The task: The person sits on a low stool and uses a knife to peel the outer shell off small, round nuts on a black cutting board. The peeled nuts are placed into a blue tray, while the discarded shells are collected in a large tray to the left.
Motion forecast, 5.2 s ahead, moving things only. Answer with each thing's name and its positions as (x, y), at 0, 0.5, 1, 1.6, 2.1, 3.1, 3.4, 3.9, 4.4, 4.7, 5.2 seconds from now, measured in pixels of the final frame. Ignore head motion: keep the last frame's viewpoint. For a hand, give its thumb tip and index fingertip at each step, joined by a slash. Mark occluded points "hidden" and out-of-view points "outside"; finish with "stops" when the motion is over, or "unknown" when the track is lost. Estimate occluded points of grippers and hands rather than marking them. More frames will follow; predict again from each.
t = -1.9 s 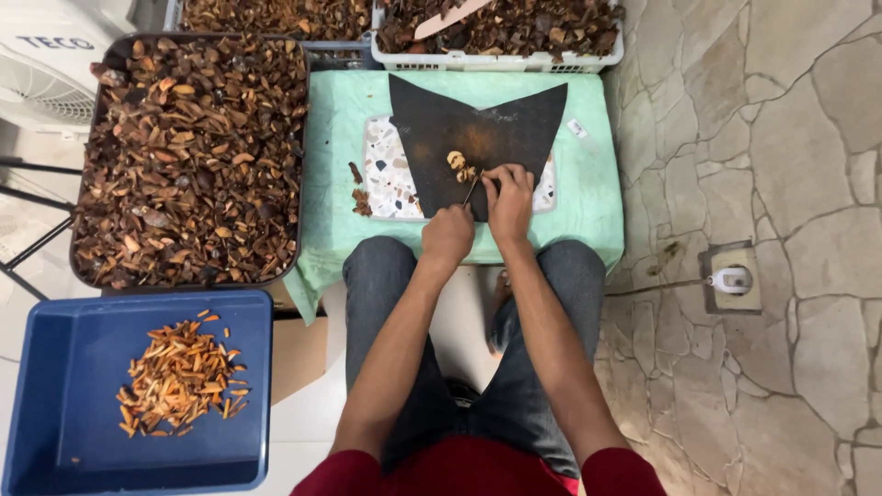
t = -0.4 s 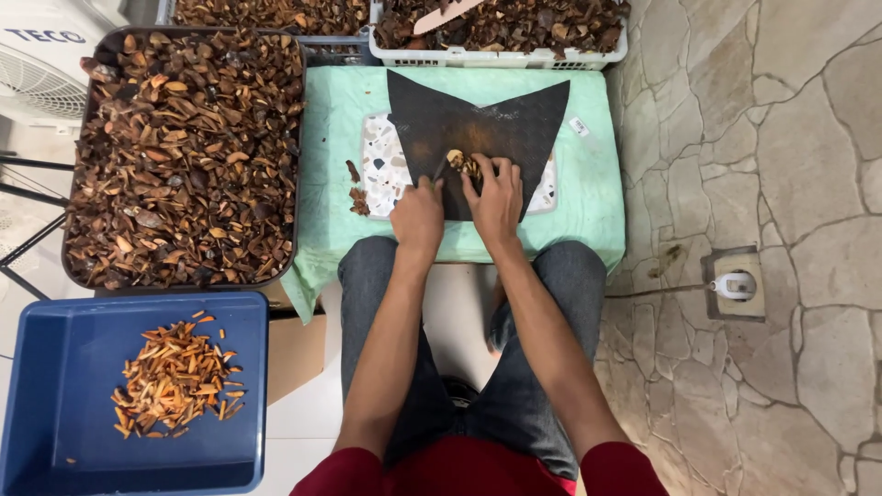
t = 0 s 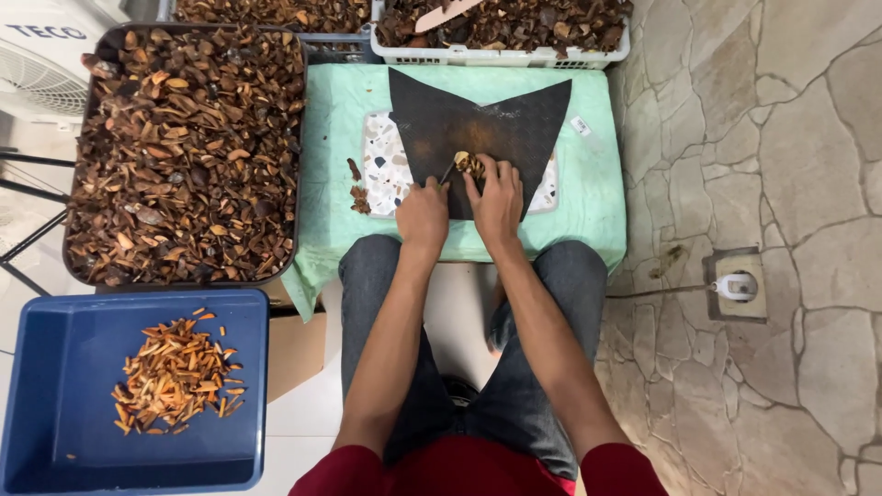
small knife: (444, 178) (443, 177) (465, 186) (455, 180) (470, 183) (448, 183) (450, 180) (456, 177) (453, 178) (459, 181) (463, 181)
pale nut kernel piece: (460, 160) (461, 159) (472, 157) (472, 159) (494, 163) (477, 162) stops
pale nut kernel piece: (474, 167) (473, 166) (487, 166) (483, 164) (503, 168) hidden hidden hidden hidden hidden hidden
left hand: (447, 186)/(434, 193) (444, 185)/(433, 196) (468, 196)/(455, 205) (456, 190)/(445, 199) (472, 194)/(460, 204) (454, 195)/(438, 203) (454, 192)/(443, 196) (459, 197)/(449, 190) (457, 196)/(445, 194) (463, 202)/(453, 201) (468, 199)/(456, 198)
right hand: (466, 174)/(479, 159) (469, 172)/(479, 159) (483, 170)/(494, 158) (478, 169)/(491, 157) (491, 170)/(504, 151) (481, 167)/(488, 151) (467, 165)/(475, 160) (471, 167)/(481, 153) stops

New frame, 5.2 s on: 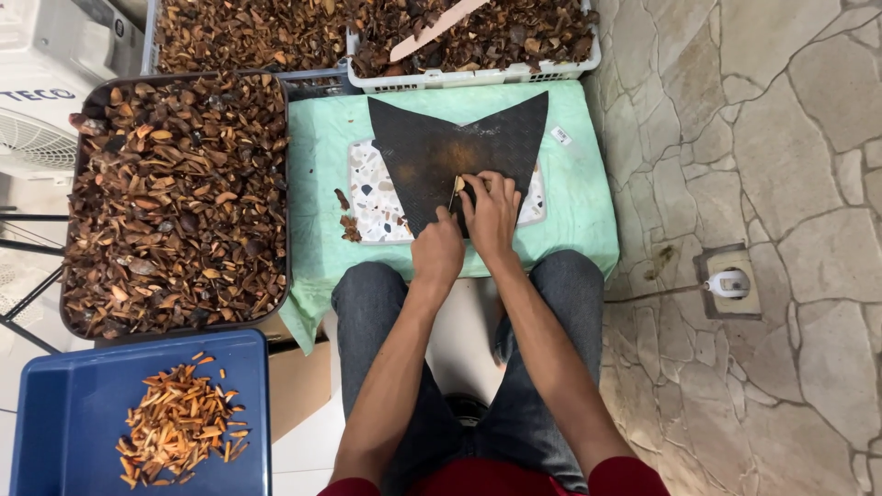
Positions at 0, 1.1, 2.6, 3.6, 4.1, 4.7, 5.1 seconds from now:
right hand: (460, 190)/(465, 181) (456, 185)/(468, 195) (460, 185)/(472, 186) (460, 188)/(470, 188) (501, 193)/(494, 178) (487, 188)/(488, 178) (489, 186)/(492, 179)

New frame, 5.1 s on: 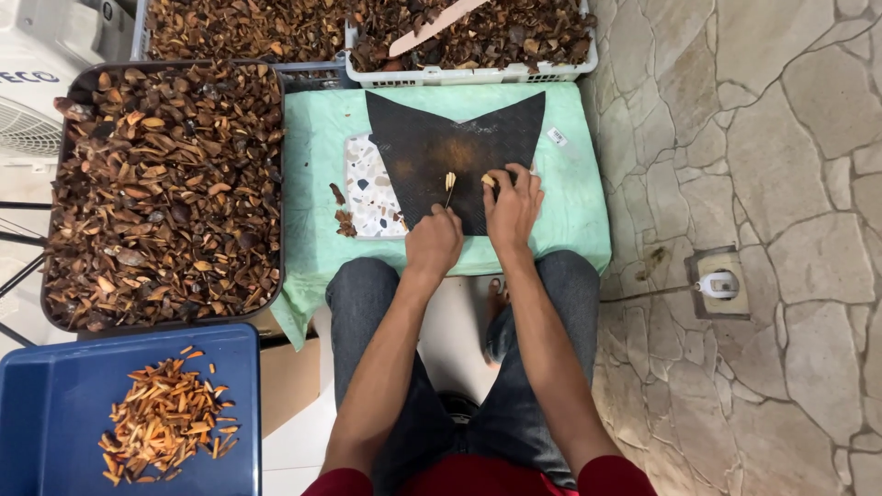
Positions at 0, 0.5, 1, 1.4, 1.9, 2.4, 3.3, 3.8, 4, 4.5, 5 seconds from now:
small knife: (446, 201) (452, 202) (460, 198) (457, 195) (467, 202) (445, 199) (460, 205) (461, 205) (460, 204) stops
pale nut kernel piece: (488, 179) (477, 180) (476, 181) (475, 184) (489, 173) (463, 185) stops
left hand: (451, 214)/(442, 222) (454, 213)/(445, 222) (461, 210)/(452, 216) (460, 206)/(449, 213) (470, 214)/(458, 221) (448, 209)/(438, 218) (464, 219)/(453, 223) (465, 220)/(453, 222) (465, 222)/(453, 221) (462, 223)/(452, 214) (462, 216)/(454, 211)
right hand: (487, 184)/(491, 177) (484, 190)/(483, 184) (476, 188)/(489, 182) (478, 193)/(488, 189) (493, 169)/(493, 164) (466, 183)/(470, 178) (469, 190)/(471, 182) stops

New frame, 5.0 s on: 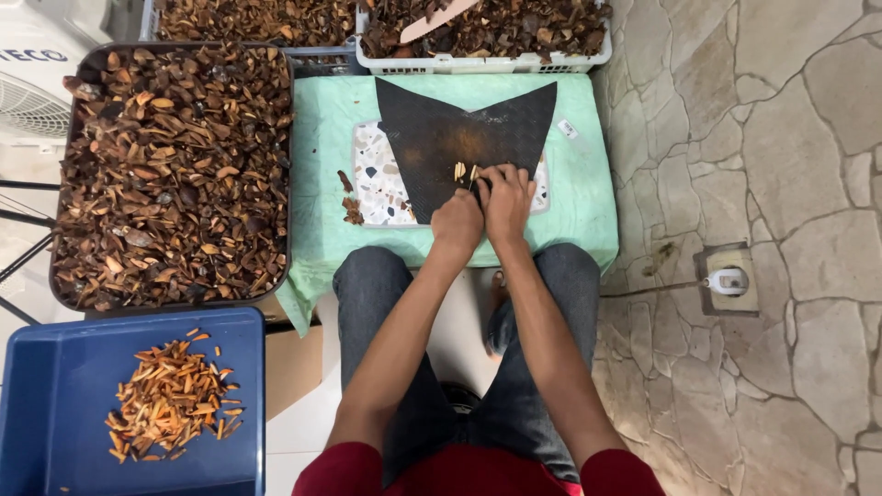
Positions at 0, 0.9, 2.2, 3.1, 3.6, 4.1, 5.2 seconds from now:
left hand: (468, 206)/(460, 201) (469, 210)/(455, 219) (463, 209)/(456, 205) (464, 216)/(453, 224) stops
right hand: (476, 179)/(481, 176) (476, 180)/(481, 174) (477, 183)/(482, 181) (476, 181)/(481, 183) (504, 164)/(510, 172) (484, 180)/(474, 163) (508, 179)/(515, 169)

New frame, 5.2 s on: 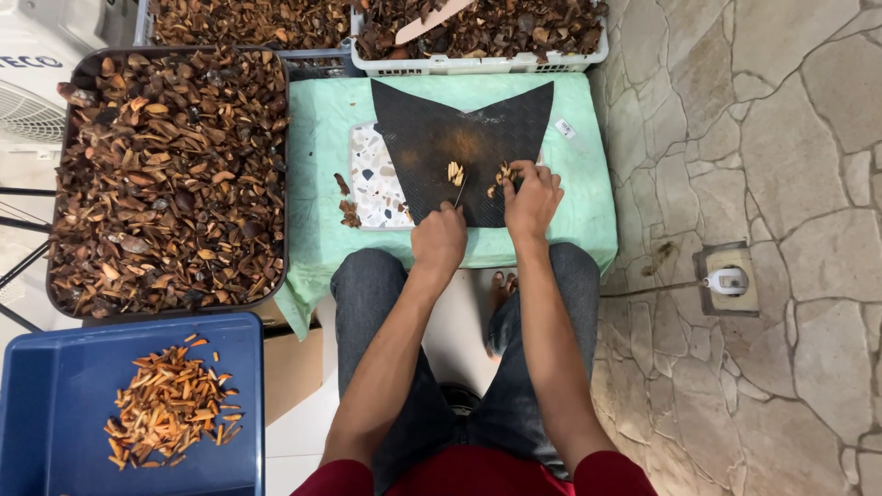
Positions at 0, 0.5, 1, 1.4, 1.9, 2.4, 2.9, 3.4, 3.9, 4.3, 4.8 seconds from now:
brown nut shell piece: (506, 171) (485, 181) (472, 174) stops
left hand: (461, 212)/(448, 220) (452, 209)/(440, 218) (461, 210)/(447, 219) (463, 212)/(449, 219) (467, 210)/(455, 216) (463, 215)/(454, 219) (465, 216)/(453, 210) (465, 216)/(455, 204) (464, 212)/(453, 218) (468, 212)/(458, 220) (467, 216)/(456, 209)
right hand: (506, 180)/(513, 169) (469, 185)/(480, 171) (474, 188)/(483, 167) (477, 186)/(478, 170) (474, 183)/(478, 175) (474, 178)/(481, 181) (472, 175)/(479, 183) (472, 175)/(478, 185) (472, 182)/(480, 178) (474, 185)/(480, 180) (477, 179)/(480, 187)

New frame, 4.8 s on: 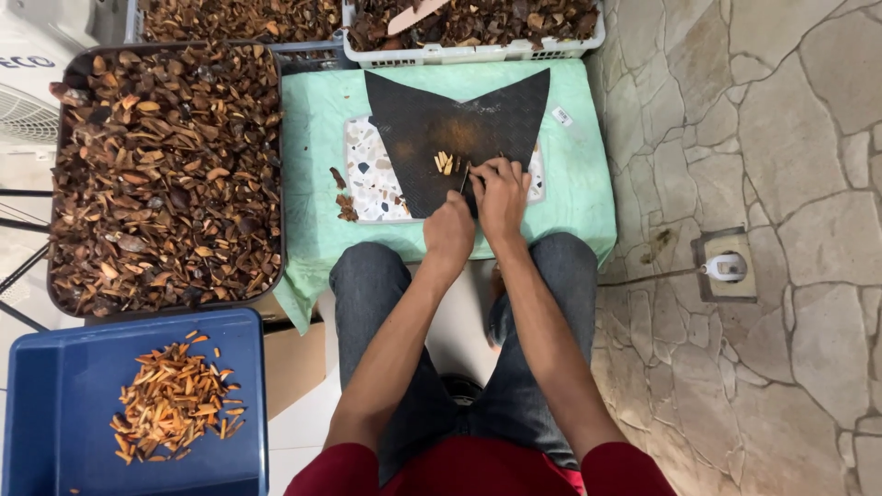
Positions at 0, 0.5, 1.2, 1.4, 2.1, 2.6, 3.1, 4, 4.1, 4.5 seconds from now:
left hand: (463, 207)/(452, 201) (450, 211)/(447, 206) (439, 210)/(441, 204) (437, 211)/(439, 203) (463, 200)/(451, 210) (461, 201)/(450, 212) (452, 198)/(441, 211) (465, 199)/(453, 210) stops
right hand: (471, 170)/(475, 177) (465, 173)/(473, 169) (470, 170)/(461, 145) (470, 171)/(460, 146) (506, 168)/(506, 142) (499, 173)/(510, 156) (476, 167)/(475, 161) (472, 171)/(474, 165) stops

